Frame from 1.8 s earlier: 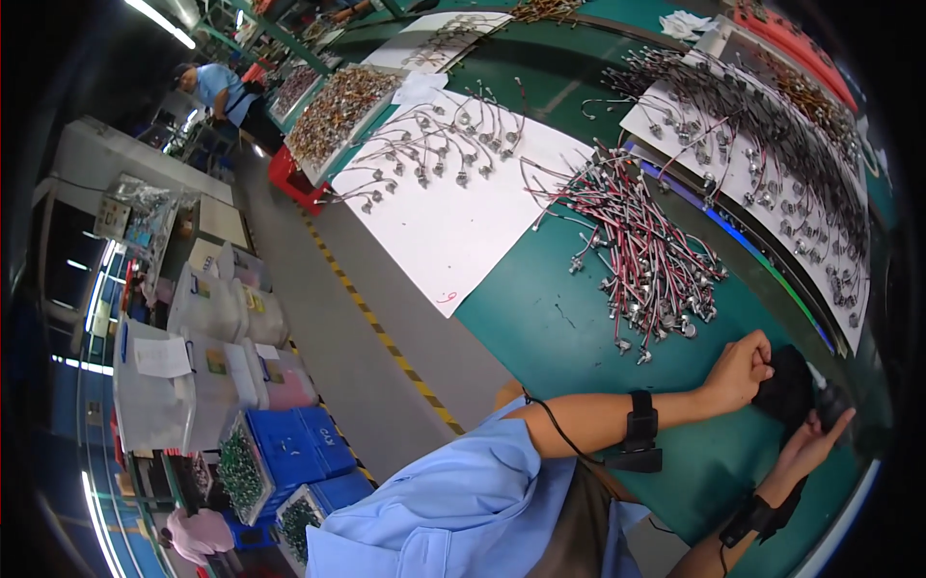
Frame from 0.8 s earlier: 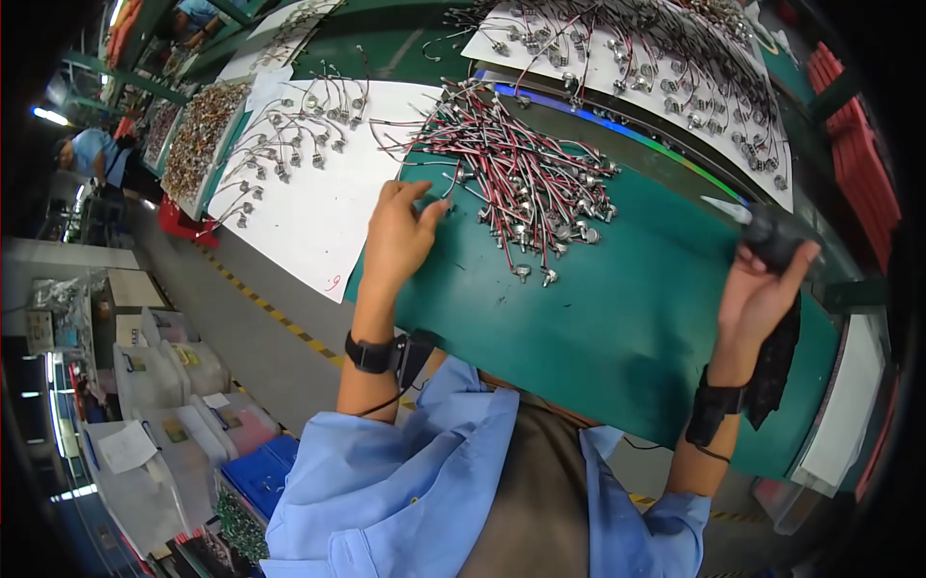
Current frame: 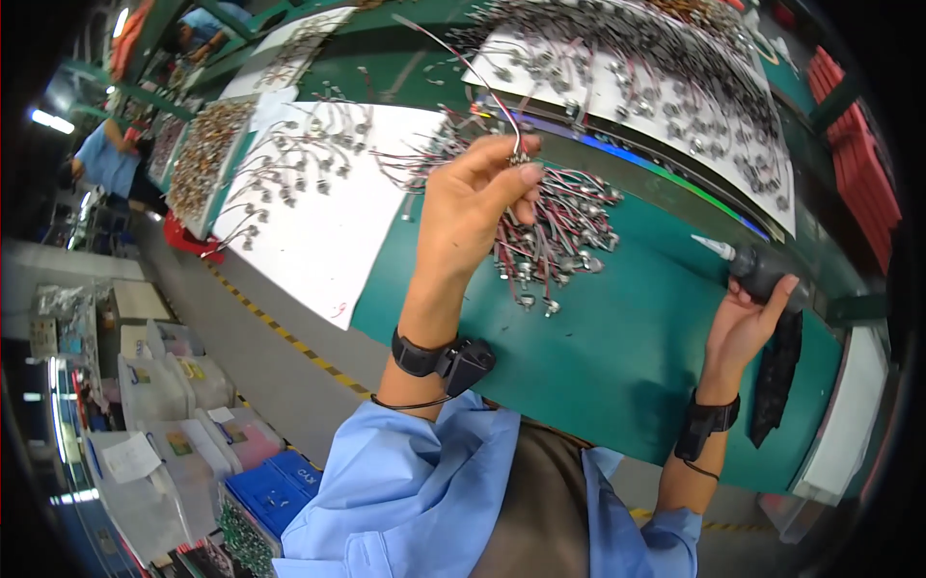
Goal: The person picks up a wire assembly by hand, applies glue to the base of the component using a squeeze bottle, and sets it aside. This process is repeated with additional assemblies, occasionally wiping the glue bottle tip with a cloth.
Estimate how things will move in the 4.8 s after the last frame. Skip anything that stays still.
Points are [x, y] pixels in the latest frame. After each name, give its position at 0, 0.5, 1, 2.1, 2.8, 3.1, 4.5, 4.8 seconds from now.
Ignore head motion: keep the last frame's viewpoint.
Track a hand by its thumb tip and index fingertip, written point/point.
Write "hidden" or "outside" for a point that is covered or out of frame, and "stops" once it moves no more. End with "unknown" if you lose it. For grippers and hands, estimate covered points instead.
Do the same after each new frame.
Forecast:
black squeeze glue bottle: [761, 272] [752, 309] [741, 334] hidden [738, 337] [738, 337] [729, 331] [730, 330]
wire assembly with metal component: [506, 118] [603, 222] [610, 232] [611, 231] [613, 239] stops
left hand: [523, 171]/[529, 149] [599, 258]/[604, 240] [604, 269]/[610, 251] [605, 265]/[611, 247] [608, 278]/[614, 254] stops
right hand: [793, 281]/[774, 257] [773, 341]/[777, 273] [726, 434]/[778, 304] unknown

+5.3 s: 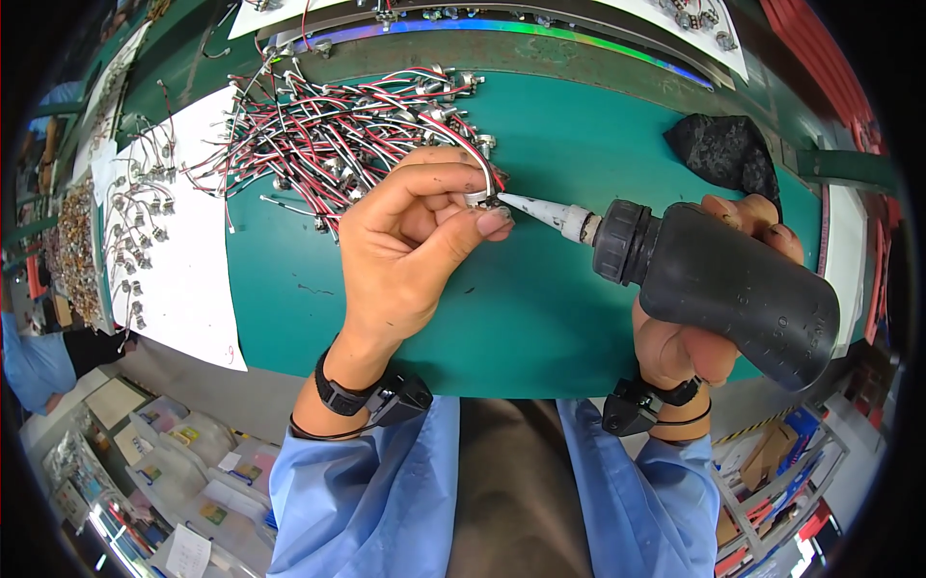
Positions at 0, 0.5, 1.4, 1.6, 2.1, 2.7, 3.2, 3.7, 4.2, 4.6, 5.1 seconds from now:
black squeeze glue bottle: [721, 279] [722, 281] [725, 269] [763, 241] [724, 299] [724, 293] [759, 220] [755, 183] [717, 132] [704, 131] [707, 131]
wire assembly with metal component: [479, 156] [478, 155] [480, 150] [478, 154] [474, 157] [475, 153] [475, 155] [435, 151] [64, 243] [140, 133] [152, 124]
left hand: [490, 222]/[484, 182] [491, 220]/[486, 183] [484, 212]/[493, 174] [480, 213]/[493, 176] [485, 224]/[488, 182] [489, 219]/[488, 179] [485, 218]/[486, 183] [472, 212]/[462, 175] [147, 232]/[112, 224] [152, 148]/[145, 141] [175, 144]/[171, 133]
right hand: [678, 423]/[785, 229] [687, 421]/[787, 230] [712, 401]/[794, 216] [770, 334]/[812, 192] [684, 438]/[792, 244] [680, 441]/[799, 244] [792, 285]/[802, 173] [819, 237]/[785, 150] [769, 140]/[736, 124] [744, 130]/[712, 125] [744, 126]/[713, 126]

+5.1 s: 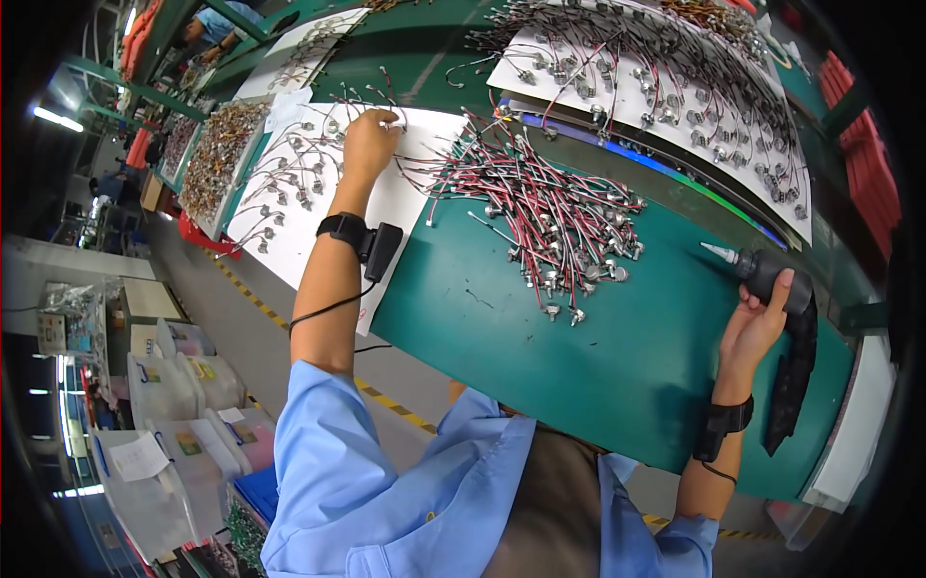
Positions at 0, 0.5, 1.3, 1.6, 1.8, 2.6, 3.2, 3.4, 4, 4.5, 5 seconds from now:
black squeeze glue bottle: [770, 277] [766, 276] [761, 284] [766, 282] [773, 284] [777, 335] [779, 339] [783, 336] [774, 345] stops
wire assembly with metal component: [391, 103] [419, 120] [419, 120] [419, 120] [419, 120] hidden hidden hidden hidden hidden hidden
wire assembly with metal component: hidden hidden [531, 263] [519, 241] [547, 218] [662, 240] [661, 242] [662, 244] [664, 250] stops
wire assembly with metal component: hidden hidden hidden [529, 279] [529, 333] [545, 290] stops
left hand: [392, 130]/[391, 119] [484, 257]/[475, 243] [533, 281]/[529, 277] [515, 268]/[513, 259] [537, 266]/[530, 242] [645, 282]/[652, 262] [644, 284]/[651, 266] [643, 284]/[651, 266] [641, 290]/[651, 268] stops
right hand: [793, 275]/[775, 275] [791, 275]/[774, 274] [787, 278]/[769, 272] [791, 278]/[774, 272] [799, 283]/[783, 276] [782, 372]/[800, 295] [784, 383]/[804, 299] [788, 419]/[807, 304] [775, 434]/[803, 312] [765, 415]/[802, 312] [755, 418]/[800, 311]

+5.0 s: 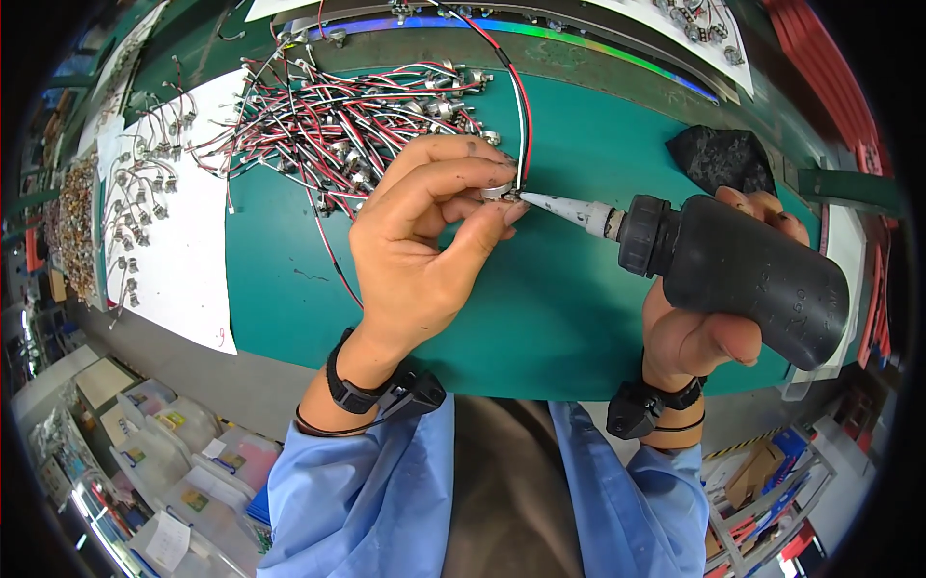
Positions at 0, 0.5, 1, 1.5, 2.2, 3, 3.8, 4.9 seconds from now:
black squeeze glue bottle: [739, 267] [745, 275] [739, 271] [740, 271] [741, 279] [743, 280] [757, 201] [715, 143]
wire assembly with metal component: [525, 136] [528, 136] [531, 136] [530, 135] [519, 136] [517, 136] [518, 129] [318, 155]
left hand: [496, 209]/[506, 174] [492, 206]/[501, 171] [490, 206]/[500, 176] [500, 209]/[504, 178] [489, 208]/[497, 171] [497, 208]/[503, 170] [501, 197]/[511, 159] [347, 237]/[328, 196]
right hand: [725, 395]/[782, 204] [730, 389]/[791, 220] [728, 413]/[788, 217] [721, 419]/[790, 221] [686, 413]/[792, 247] [716, 423]/[794, 232] [804, 250]/[781, 158] [757, 148]/[721, 114]

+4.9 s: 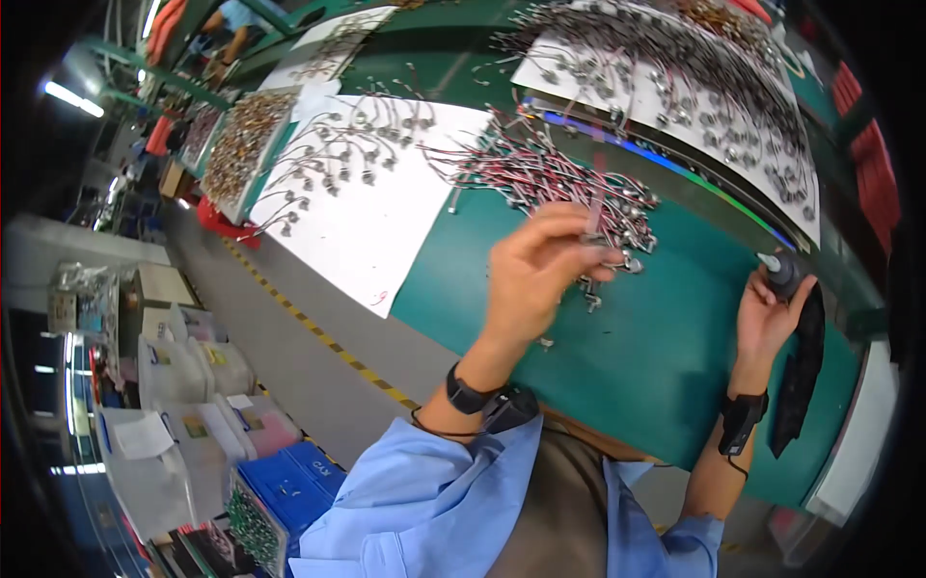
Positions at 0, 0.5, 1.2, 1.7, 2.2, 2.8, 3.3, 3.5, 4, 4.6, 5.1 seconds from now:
black squeeze glue bottle: [784, 276] [780, 268] [771, 266] [771, 265] [766, 266] [790, 270] [770, 306] [770, 311] [766, 311] stops
wire assembly with metal component: [596, 202] [288, 196] [314, 186] hidden hidden hidden hidden hidden hidden hidden hidden
wire assembly with metal component: [547, 338] [547, 338] [547, 338] [547, 338] [550, 303] [652, 184] [663, 211] [664, 216] stops
left hand: [591, 253]/[592, 226] [298, 223]/[289, 216] [318, 205]/[310, 204] [464, 254]/[453, 242] [548, 329]/[540, 319] [644, 230]/[646, 210] [641, 260]/[646, 242] [640, 264]/[647, 246] [640, 267]/[649, 249] [640, 268]/[650, 250] [633, 266]/[644, 248]
right hand: [811, 281]/[792, 255] [804, 273]/[784, 248] [797, 271]/[780, 248] [798, 267]/[780, 245] [797, 270]/[779, 249] [823, 286]/[801, 241] [777, 341]/[795, 274] [776, 349]/[794, 276] [769, 350]/[794, 278] [747, 384]/[790, 284] [744, 387]/[792, 291]

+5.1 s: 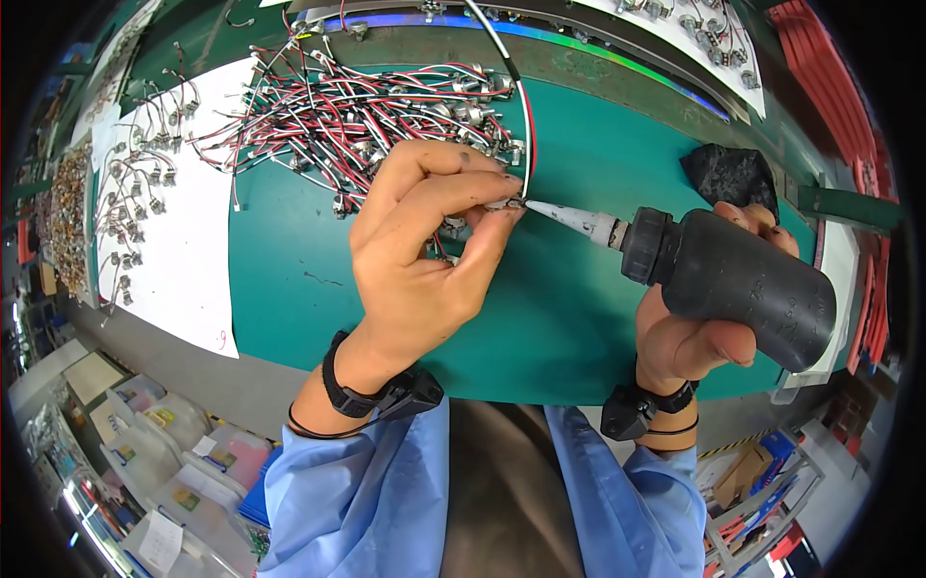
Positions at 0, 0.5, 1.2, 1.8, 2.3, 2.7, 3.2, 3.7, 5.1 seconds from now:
black squeeze glue bottle: [735, 276] [734, 276] [731, 281] [732, 278] [732, 286] [732, 289] [736, 283] [760, 209] [734, 177]
wire assembly with metal component: [531, 140] [527, 141] [529, 142] [524, 141] [522, 142] [521, 143] [529, 146] [520, 137] [169, 56]
left hand: [489, 211]/[499, 183] [503, 210]/[504, 184] [502, 208]/[502, 183] [502, 210]/[500, 181] [503, 218]/[502, 186] [496, 217]/[501, 182] [504, 217]/[509, 181] [497, 205]/[510, 166] [175, 81]/[166, 77]
right hand: [707, 398]/[774, 224] [711, 388]/[772, 215] [713, 414]/[780, 234] [710, 409]/[777, 227] [695, 418]/[778, 239] [700, 421]/[785, 245] [716, 397]/[783, 234] [782, 242]/[775, 184] [753, 185]/[738, 166]

